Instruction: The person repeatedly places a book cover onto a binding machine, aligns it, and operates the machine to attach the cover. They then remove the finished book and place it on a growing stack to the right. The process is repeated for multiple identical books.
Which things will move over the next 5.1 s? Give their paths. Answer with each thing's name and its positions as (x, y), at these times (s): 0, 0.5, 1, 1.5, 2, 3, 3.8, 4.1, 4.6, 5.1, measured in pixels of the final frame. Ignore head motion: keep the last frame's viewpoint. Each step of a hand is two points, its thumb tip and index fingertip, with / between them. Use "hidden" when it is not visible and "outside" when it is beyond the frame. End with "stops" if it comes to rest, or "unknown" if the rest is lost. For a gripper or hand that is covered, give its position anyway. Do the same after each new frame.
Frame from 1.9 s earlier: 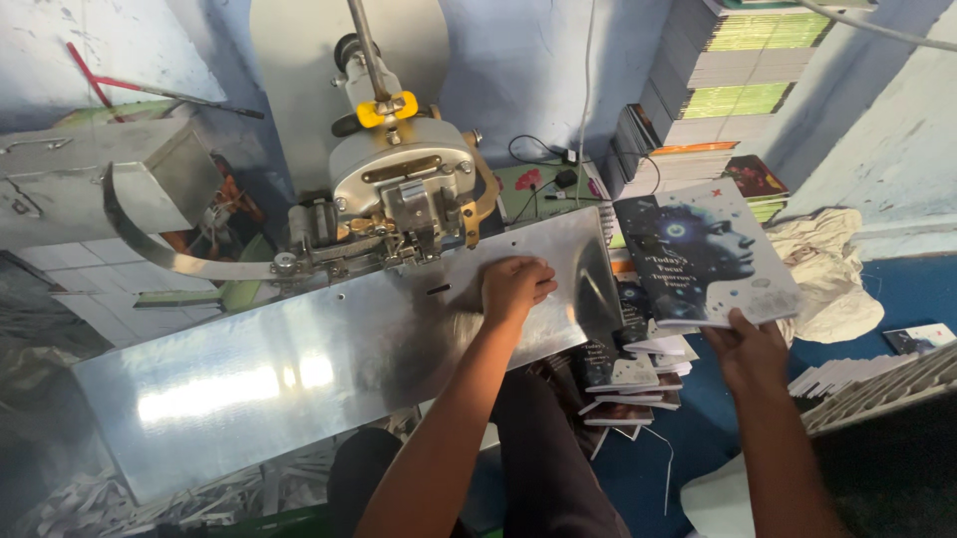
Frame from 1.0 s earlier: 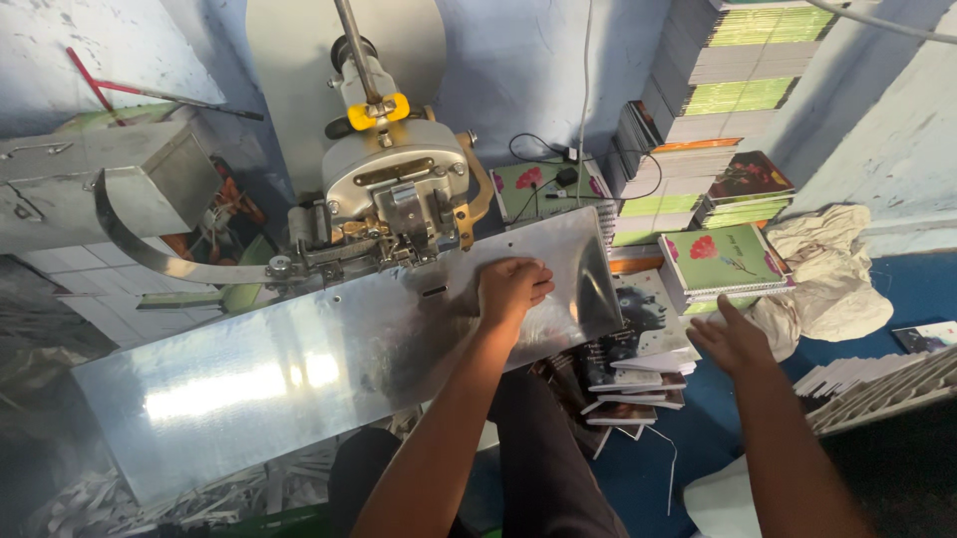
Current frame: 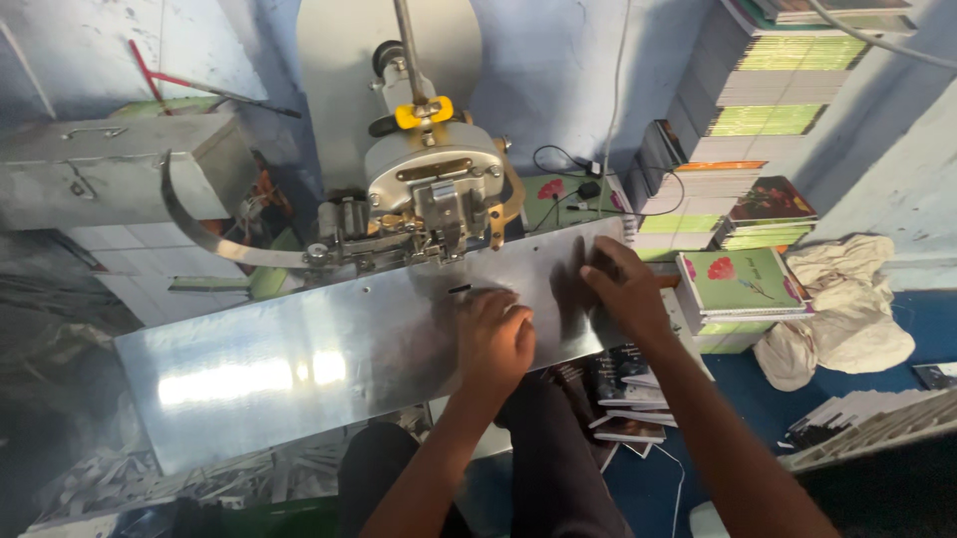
dark blue and white notebook with face cover: hidden outside outside outside outside outside outside outside (202, 489) (225, 460)
left hand: (526, 325)/(528, 315) (452, 344)/(449, 333) (365, 360)/(359, 339) (260, 455)/(244, 432) (228, 528)/(173, 510) outside (73, 495)/(62, 468) (224, 429)/(220, 397) (368, 438)/(360, 396) (345, 418)/(332, 390)
right hand: (587, 273)/(597, 239) (523, 313)/(528, 271) (444, 331)/(445, 281) (447, 334)/(448, 279) (450, 332)/(451, 276) (453, 329)/(455, 275) (393, 356)/(400, 319) (362, 335)/(368, 333) (376, 352)/(367, 359) (393, 358)/(379, 349)

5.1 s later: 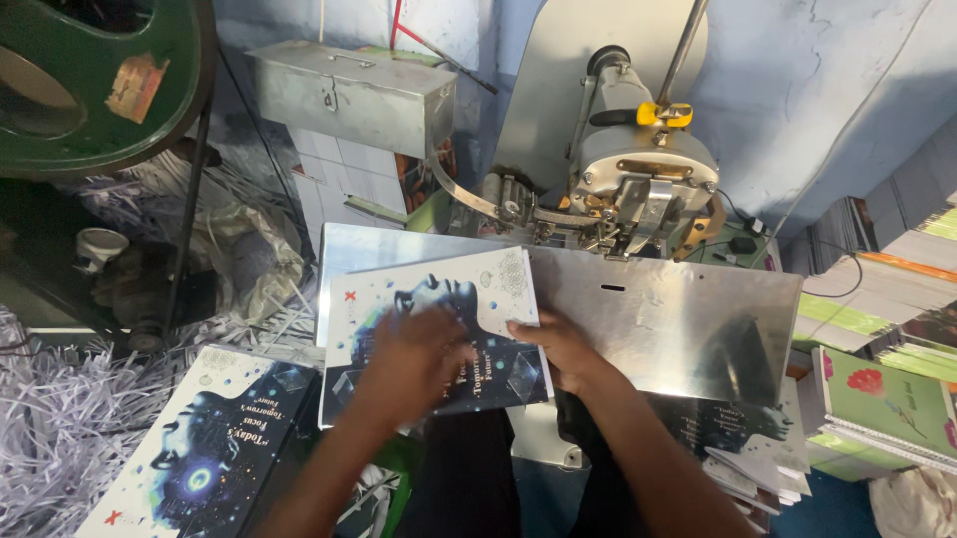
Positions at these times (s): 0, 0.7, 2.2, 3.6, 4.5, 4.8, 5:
dark blue and white notebook with face cover: (437, 336) (447, 331) (404, 317) (297, 247) (388, 293) (403, 298) (412, 302)
left hand: (465, 360)/(458, 332) (391, 293)/(372, 265) (337, 364)/(333, 337) (147, 254)/(192, 242) (318, 229)/(321, 231) (333, 237)/(334, 243) (342, 237)/(331, 252)
right hand: (513, 327)/(499, 315) (524, 325)/(512, 306) (514, 299)/(505, 286) (432, 305)/(418, 293) (486, 261)/(483, 271) (494, 272)/(497, 283) (503, 273)/(504, 283)

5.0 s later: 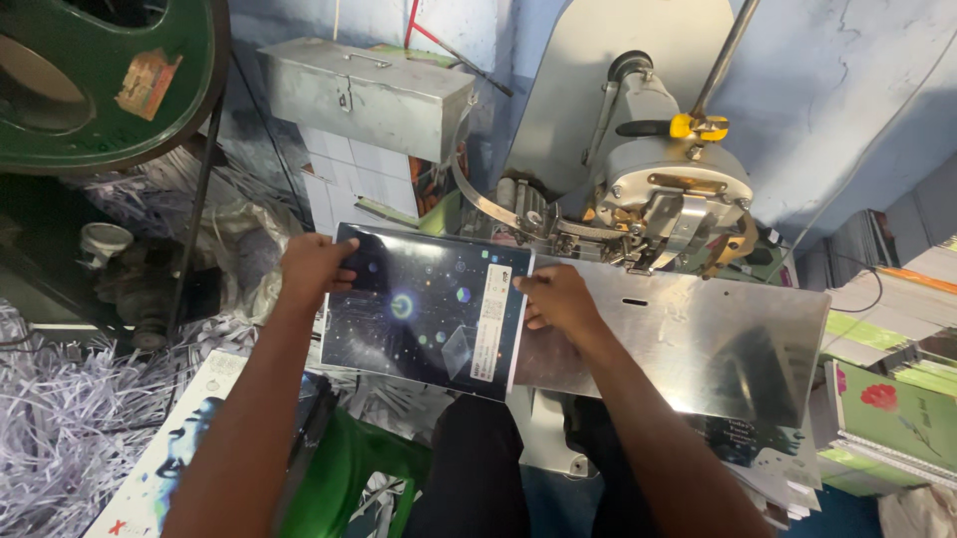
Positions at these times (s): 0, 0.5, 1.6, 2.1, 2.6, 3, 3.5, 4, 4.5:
dark blue and white notebook with face cover: (426, 311) (464, 315) (543, 323) (556, 325) (560, 327) (563, 327) (572, 329) (594, 332) (618, 336)
left hand: (353, 241)/(342, 255) (396, 247)/(380, 263) (474, 261)/(451, 277) (490, 261)/(468, 277) (493, 262)/(469, 282) (493, 264)/(463, 258) (500, 280)/(494, 261) (515, 288)/(517, 263) (538, 291)/(541, 264)
right hand: (517, 281)/(517, 291) (562, 282)/(565, 290) (643, 299)/(664, 305) (655, 306)/(663, 267) (656, 308)/(665, 265) (658, 309)/(667, 264) (666, 310)/(674, 267) (691, 312)/(703, 272) (715, 315)/(722, 273)

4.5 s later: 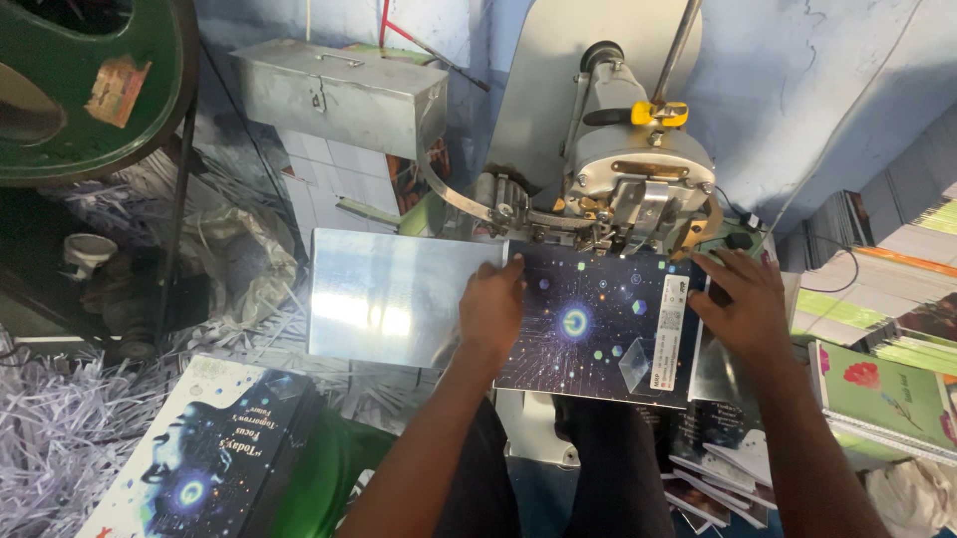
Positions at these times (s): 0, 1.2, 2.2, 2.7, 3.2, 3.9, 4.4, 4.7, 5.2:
dark blue and white notebook with face cover: (598, 324) (603, 325) (643, 331) (651, 332) (672, 334) (672, 336) (674, 336) (682, 338) (726, 338)
left hand: (518, 283)/(520, 257) (524, 287)/(526, 259) (563, 295)/(566, 265) (572, 296)/(575, 269) (592, 300)/(594, 270) (592, 302)/(593, 270) (590, 303)/(593, 271) (596, 318)/(602, 272) (654, 353)/(653, 308)
right hand: (693, 300)/(698, 258) (687, 295)/(704, 260) (619, 279)/(631, 250) (625, 275)/(637, 248) (644, 283)/(637, 252) (642, 281)/(636, 252) (691, 312)/(682, 257) (721, 315)/(713, 256) (777, 308)/(783, 269)

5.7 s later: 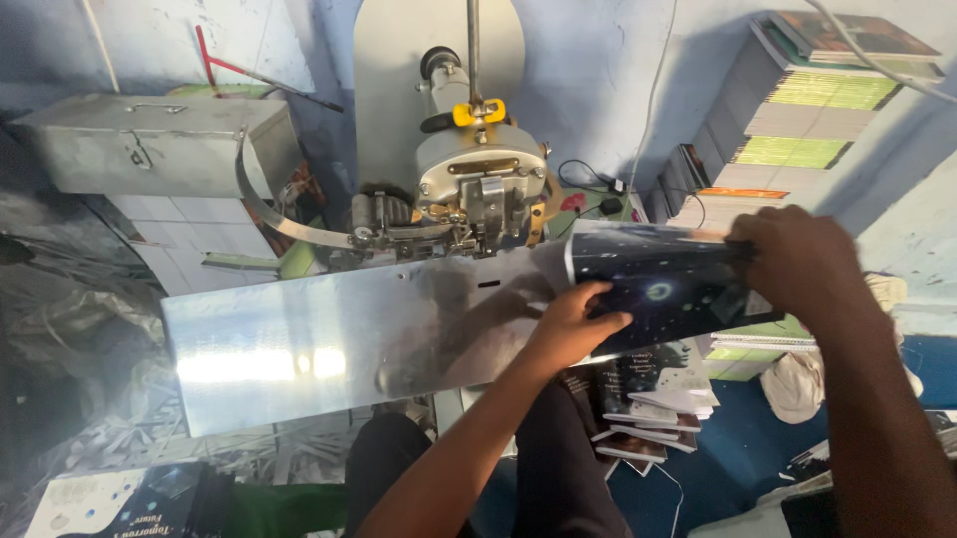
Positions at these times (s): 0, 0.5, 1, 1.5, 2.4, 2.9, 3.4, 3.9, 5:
dark blue and white notebook with face cover: (673, 287) (715, 242) (662, 288) (641, 293) (667, 303) (744, 289) (739, 290) (662, 360) (678, 358)
left hand: (629, 320)/(614, 289) (688, 247)/(677, 235) (621, 284)/(619, 277) (587, 291)/(586, 287) (592, 289)/(577, 276) (594, 307)/(572, 273) (592, 312)/(573, 275) (593, 314)/(574, 274) (592, 321)/(585, 315)
right hand: (737, 264)/(740, 249) (815, 296)/(813, 291) (677, 359)/(683, 339) (666, 362)/(704, 331) (699, 376)/(697, 362) (753, 354)/(761, 336) (742, 335)/(752, 321) (705, 362)/(691, 376) (695, 257)/(713, 248)

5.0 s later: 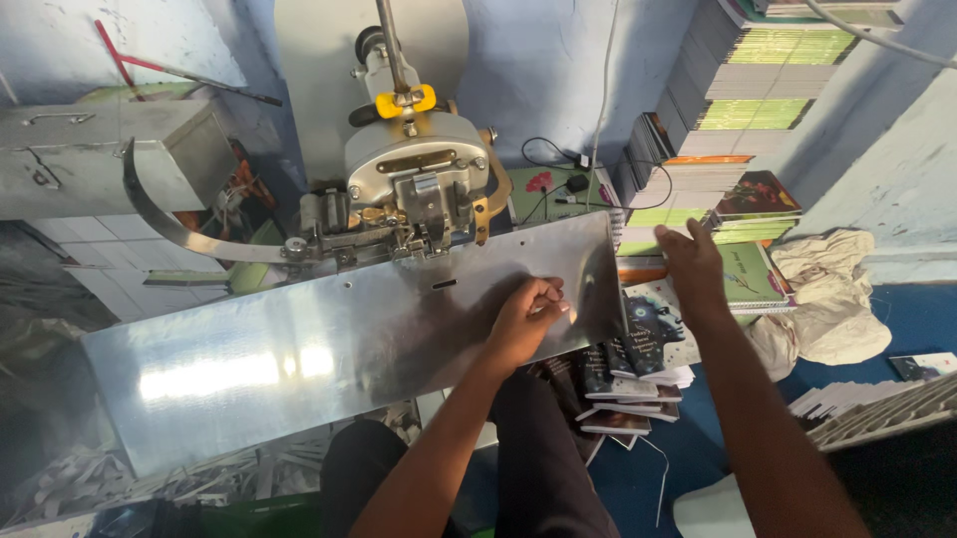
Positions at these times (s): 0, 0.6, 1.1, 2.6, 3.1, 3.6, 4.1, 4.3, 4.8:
left hand: (562, 307)/(555, 301) (498, 312)/(496, 299) (447, 324)/(441, 306) (211, 520)/(127, 520) outside/(129, 535) outside outside/(12, 533) (33, 511)/(11, 481) (251, 424)/(247, 376)
right hand: (662, 232)/(680, 221) (540, 286)/(560, 242) (484, 315)/(490, 269) unknown

